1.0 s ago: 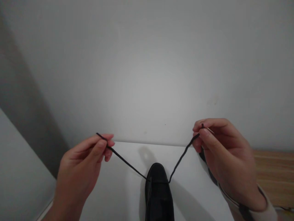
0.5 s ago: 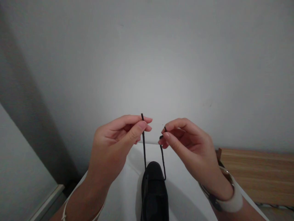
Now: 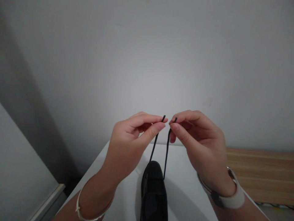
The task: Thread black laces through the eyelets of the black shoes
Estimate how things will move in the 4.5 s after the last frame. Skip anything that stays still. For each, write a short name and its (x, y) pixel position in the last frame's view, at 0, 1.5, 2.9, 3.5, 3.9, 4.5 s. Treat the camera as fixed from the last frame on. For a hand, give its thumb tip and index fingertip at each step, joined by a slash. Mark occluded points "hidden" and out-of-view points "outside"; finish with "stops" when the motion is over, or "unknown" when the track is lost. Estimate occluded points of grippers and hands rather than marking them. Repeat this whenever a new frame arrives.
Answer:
black shoelace: (155, 178) (163, 164) (154, 177) stops
left hand: (163, 123)/(165, 121) (171, 141)/(170, 141) (133, 177)/(133, 180) (144, 181)/(144, 183) (143, 182)/(143, 184) (143, 179)/(148, 180)
right hand: (171, 124)/(175, 123) (171, 134)/(171, 134) (179, 179)/(178, 182) (167, 181)/(165, 186) (168, 182)/(164, 184) (167, 183)/(163, 183)

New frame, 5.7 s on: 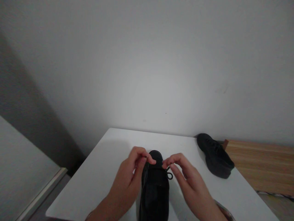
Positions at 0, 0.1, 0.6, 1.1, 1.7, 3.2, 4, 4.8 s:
black shoelace: (158, 168) (155, 168) (156, 168) (157, 169) (157, 170) (161, 176) (159, 169) (156, 168)
left hand: (144, 157)/(149, 160) (126, 151)/(129, 151) (141, 160)/(141, 164) (147, 169)/(150, 170) (148, 181)/(145, 189) (153, 180)/(152, 191) (145, 166)/(150, 170) (108, 150)/(110, 151)
right hand: (173, 164)/(169, 168) (197, 159)/(193, 161) (172, 164)/(171, 166) (166, 171)/(163, 171) (169, 189)/(171, 197) (170, 185)/(172, 199) (170, 166)/(166, 168) (214, 155)/(209, 154)

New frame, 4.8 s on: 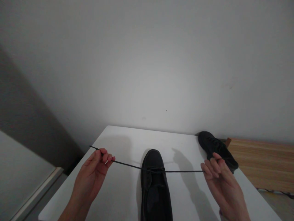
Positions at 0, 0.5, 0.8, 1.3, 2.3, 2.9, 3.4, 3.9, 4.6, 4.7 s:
left hand: (102, 151)/(106, 152) (123, 164)/(128, 163) (142, 178)/(145, 179) (143, 177)/(147, 180) (151, 185)/(157, 177) (148, 183)/(154, 181) (151, 175)/(156, 179) (133, 161)/(133, 165) (149, 184)/(147, 193) (150, 185)/(148, 196)
right hand: (219, 158)/(214, 155) (190, 171)/(188, 170) (174, 178)/(172, 180) (173, 178)/(170, 182) (171, 185)/(164, 170) (170, 183)/(161, 181) (168, 177)/(162, 180) (199, 162)/(196, 164) (168, 180)/(169, 192) (168, 181)/(171, 196)

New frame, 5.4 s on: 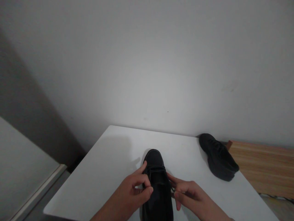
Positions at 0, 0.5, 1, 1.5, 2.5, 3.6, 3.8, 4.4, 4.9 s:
black shoelace: (158, 173) (159, 177) (161, 176) (162, 179) (157, 174) (158, 173) stops
left hand: (155, 188)/(150, 197) (159, 196)/(157, 203) (170, 213)/(167, 216) (153, 185)/(158, 189) (127, 163)/(130, 169) (147, 179)/(148, 181) (148, 180)/(149, 182) (151, 185)/(153, 179) (147, 189)/(156, 187)
right hand: (173, 190)/(177, 211) (169, 191)/(171, 204) (170, 186)/(164, 188) (174, 174)/(171, 176) (191, 172)/(188, 173) (172, 179)/(169, 182) (171, 179)/(169, 182) (172, 188)/(165, 179) (170, 189)/(161, 182)

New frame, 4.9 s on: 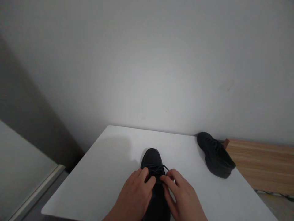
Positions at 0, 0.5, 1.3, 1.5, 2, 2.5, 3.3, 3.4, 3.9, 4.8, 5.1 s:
left hand: (145, 187)/(154, 185) (151, 172)/(155, 177) (156, 176)/(160, 178) (160, 176)/(161, 177) (159, 182)/(163, 183) (156, 177)/(160, 178) (153, 179)/(155, 181) (155, 176)/(157, 179) (160, 178)/(160, 179) (157, 179)/(159, 179) (155, 183)/(160, 185)
right hand: (168, 187)/(159, 180) (174, 175)/(170, 178) (166, 168)/(164, 171) (160, 174)/(157, 179) (162, 170)/(155, 169) (160, 172)/(157, 170) (170, 175)/(163, 174) (169, 174)/(161, 172) (166, 180)/(161, 178) (167, 187)/(160, 187) (167, 183)/(161, 179)

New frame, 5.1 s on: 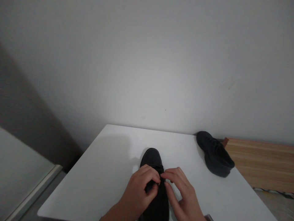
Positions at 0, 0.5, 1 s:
left hand: (154, 183)/(159, 186) (159, 178)/(162, 181) (149, 178)/(151, 183)
right hand: (167, 184)/(160, 179) (161, 174)/(157, 177) (164, 177)/(161, 179)

